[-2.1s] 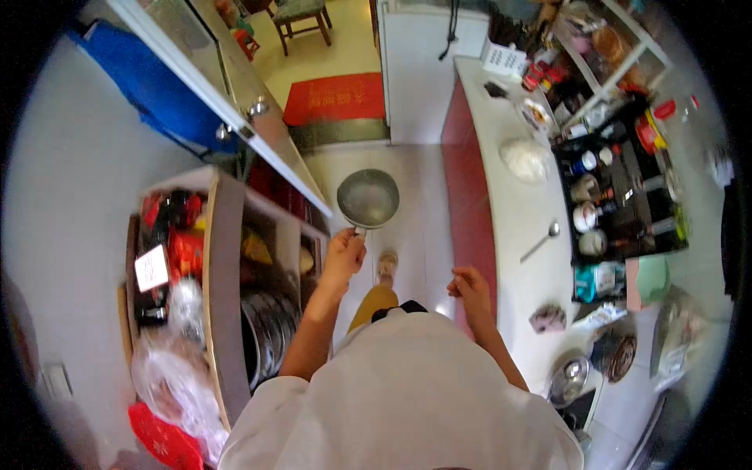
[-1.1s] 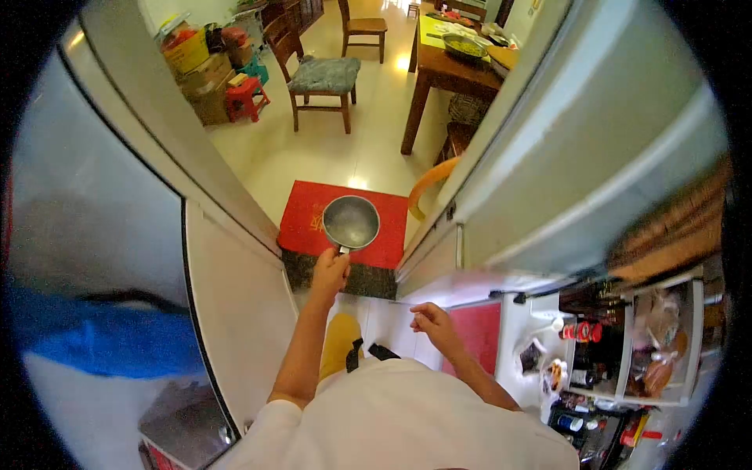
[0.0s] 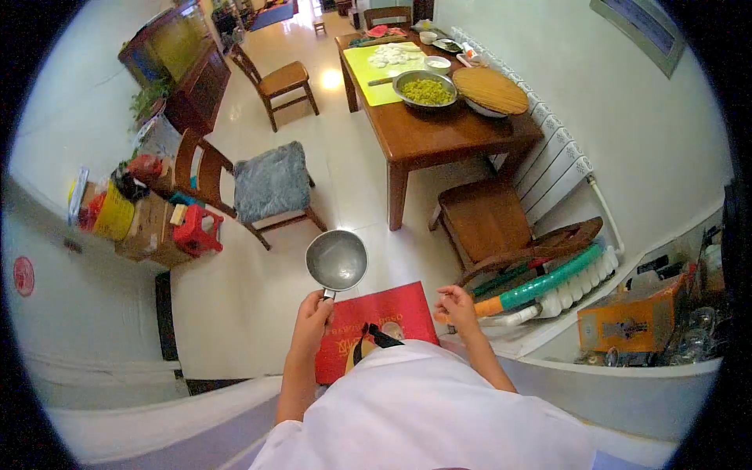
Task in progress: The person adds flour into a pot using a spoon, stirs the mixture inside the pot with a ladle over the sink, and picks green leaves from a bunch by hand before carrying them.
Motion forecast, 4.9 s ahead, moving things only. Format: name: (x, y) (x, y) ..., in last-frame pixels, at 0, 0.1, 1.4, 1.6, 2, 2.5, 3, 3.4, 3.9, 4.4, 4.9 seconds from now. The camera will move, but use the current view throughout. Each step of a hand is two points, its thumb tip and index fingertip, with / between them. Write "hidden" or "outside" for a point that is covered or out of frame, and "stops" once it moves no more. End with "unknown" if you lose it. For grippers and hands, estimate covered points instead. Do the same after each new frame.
small metal saucepan: (336, 260) (331, 237) (438, 361) (442, 417) (454, 466) (475, 469) outside (486, 459) (498, 469) outside (475, 463)
white plastic spoon: (593, 388) (593, 388) (593, 388) (593, 388) (593, 388) (593, 388) (593, 388) (593, 388) (596, 388) (588, 392) (576, 431)
left hand: (332, 299)/(334, 294) (324, 274)/(327, 271) (399, 346)/(411, 346) (410, 400)/(419, 401) (441, 450)/(445, 452) (467, 456)/(471, 454) outside/(471, 469) (482, 461)/(481, 460) (489, 454)/(489, 454) (485, 455)/(483, 453) (469, 452)/(470, 449)
right hand: (442, 297)/(439, 291) (445, 282)/(442, 275) (394, 399)/(399, 395) (399, 432)/(406, 431) outside outside (551, 455)/(553, 451) (573, 410)/(578, 404) (581, 391)/(584, 391) (573, 397)/(571, 397) (560, 444)/(557, 442)

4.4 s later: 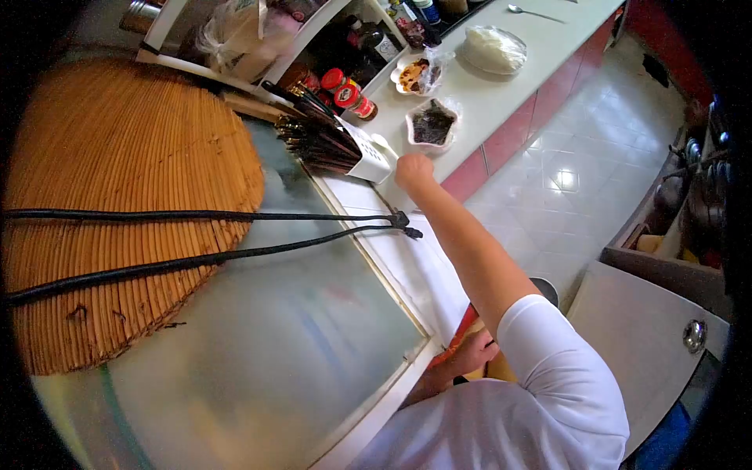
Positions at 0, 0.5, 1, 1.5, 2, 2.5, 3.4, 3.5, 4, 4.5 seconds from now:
small metal saucepan: (545, 289) (525, 334) (475, 420) outside outside (260, 463) (217, 420) (216, 416) (215, 408) (213, 405)
white plastic spoon: (385, 147) (442, 155) (557, 294) (432, 400) (301, 436) (227, 422) (203, 382) (203, 377) (210, 372) (211, 370)
left hand: (498, 345)/(502, 337) (495, 367)/(499, 351) (455, 444)/(459, 435) outside outside outside/(272, 469) (223, 430)/(226, 427) (222, 427)/(224, 424) (219, 419)/(222, 416) (218, 416)/(220, 412)
right hand: (403, 174)/(406, 171) (474, 178)/(476, 177) (560, 318)/(555, 322) (443, 406)/(443, 399) (300, 441)/(305, 436) (225, 428)/(226, 421) (202, 385)/(202, 380) (203, 381)/(204, 375) (207, 372)/(208, 369) (208, 370)/(210, 368)

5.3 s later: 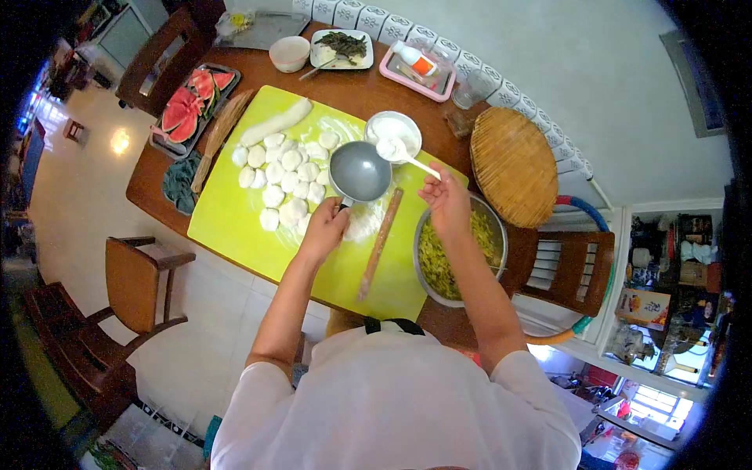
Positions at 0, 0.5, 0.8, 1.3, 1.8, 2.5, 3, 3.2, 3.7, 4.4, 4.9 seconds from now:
small metal saucepan: (360, 172) (367, 177) (371, 181) (371, 179) (351, 180) (351, 178) (372, 166) (384, 167) (440, 187) (561, 375) (558, 403)
white plastic spoon: (404, 156) (403, 175) (399, 181) (391, 181) (409, 148) (399, 149) (412, 154) (413, 168) (490, 201) (558, 406) (552, 425)
left hand: (349, 209)/(347, 201) (360, 216)/(356, 208) (362, 220)/(359, 212) (361, 220)/(359, 211) (345, 221)/(343, 214) (344, 218)/(342, 211) (364, 205)/(359, 197) (374, 205)/(369, 197) (420, 227)/(414, 214) (544, 388)/(543, 383) (553, 405)/(550, 402)
right hand: (444, 170)/(431, 165) (431, 196)/(421, 185) (420, 210)/(414, 197) (416, 216)/(410, 202) (419, 157)/(415, 150) (422, 158)/(415, 155) (443, 169)/(433, 162) (428, 195)/(423, 181) (502, 236)/(500, 220) (553, 427)/(553, 418) (543, 440)/(545, 434)

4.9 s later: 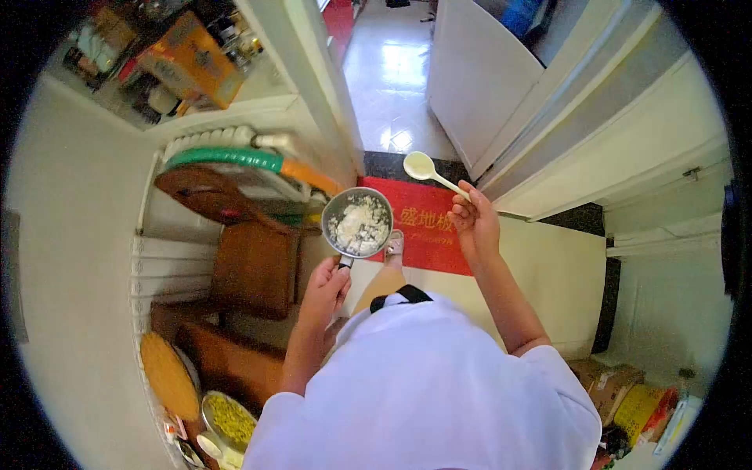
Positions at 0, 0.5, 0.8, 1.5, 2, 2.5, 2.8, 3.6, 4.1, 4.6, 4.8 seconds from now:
small metal saucepan: (357, 222) (401, 70) (407, 27) (354, 1) outside outside outside (269, 28) (267, 23) (263, 14) outside
white plastic spoon: (435, 176) (435, 41) (425, 2) outside outside outside outside (248, 49) stops
left hand: (347, 268)/(350, 259) (393, 93)/(394, 95) (407, 41)/(406, 45) (360, 10)/(360, 12) (328, 0)/(328, 2) outside (300, 0)/(303, 1) (286, 23)/(284, 27) (282, 18)/(280, 23) (275, 10)/(274, 14) outside
right hand: (477, 192)/(463, 185) (464, 63)/(455, 60) (444, 28)/(437, 18) outside outside outside outside (252, 45)/(254, 49) (261, 51)/(256, 53) (277, 2)/(273, 3) outside

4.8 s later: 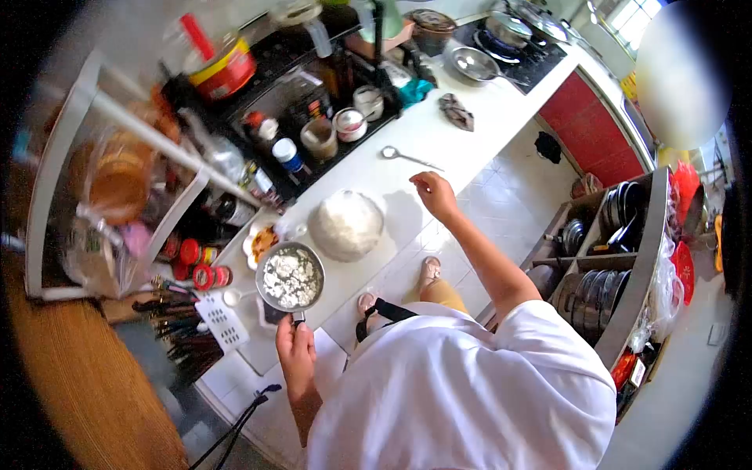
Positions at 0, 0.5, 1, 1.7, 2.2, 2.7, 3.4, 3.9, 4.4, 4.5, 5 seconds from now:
small metal saucepan: (290, 277) (431, 156) (474, 105) (509, 91) (562, 95) (599, 93) (617, 91) (626, 102) stops
long-handled steel ladle: hidden (476, 74) (476, 74) (488, 73) (575, 88) (625, 107) (627, 86) (637, 102) (639, 96) (638, 95) (635, 101)
left hand: (303, 324)/(304, 314) (433, 196)/(435, 196) (477, 126)/(472, 126) (512, 107)/(508, 106) (564, 102)/(558, 103) (597, 96)/(595, 98) (613, 92)/(611, 93) (623, 102)/(622, 105) stops
right hand: (419, 185)/(412, 180) (513, 160)/(508, 156) (520, 104)/(516, 106) (515, 81)/(507, 83) (597, 111)/(590, 109) (637, 131)/(632, 129) (627, 99)/(627, 95) (641, 113)/(638, 113) (639, 105)/(640, 103) (637, 104)/(638, 102) (640, 110)/(638, 110)

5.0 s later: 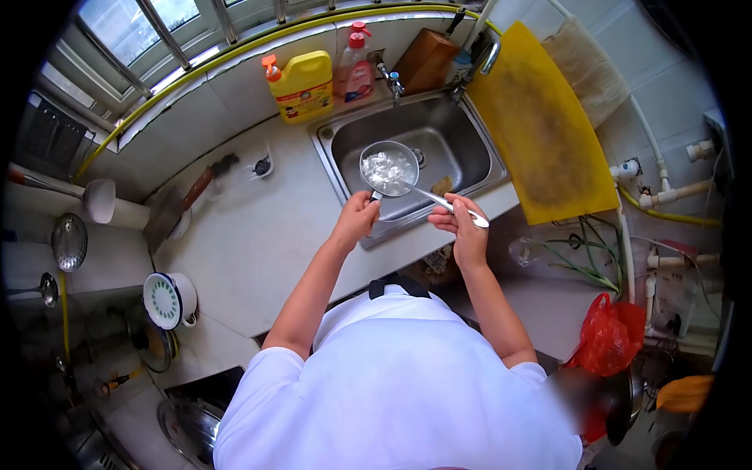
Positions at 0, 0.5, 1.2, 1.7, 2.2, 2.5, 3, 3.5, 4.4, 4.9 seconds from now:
long-handled steel ladle: (422, 192) (414, 172) (422, 176) (413, 176) (420, 183) (419, 158) (420, 185) (424, 183) (409, 193) (407, 188)
right hand: (460, 201)/(447, 197) (436, 215)/(431, 204) (459, 203)/(449, 194) (430, 214)/(426, 205) (457, 201)/(446, 195) (452, 207)/(448, 193) (440, 205)/(435, 197) (463, 196)/(452, 191) (450, 220)/(441, 214) (437, 221)/(429, 211)

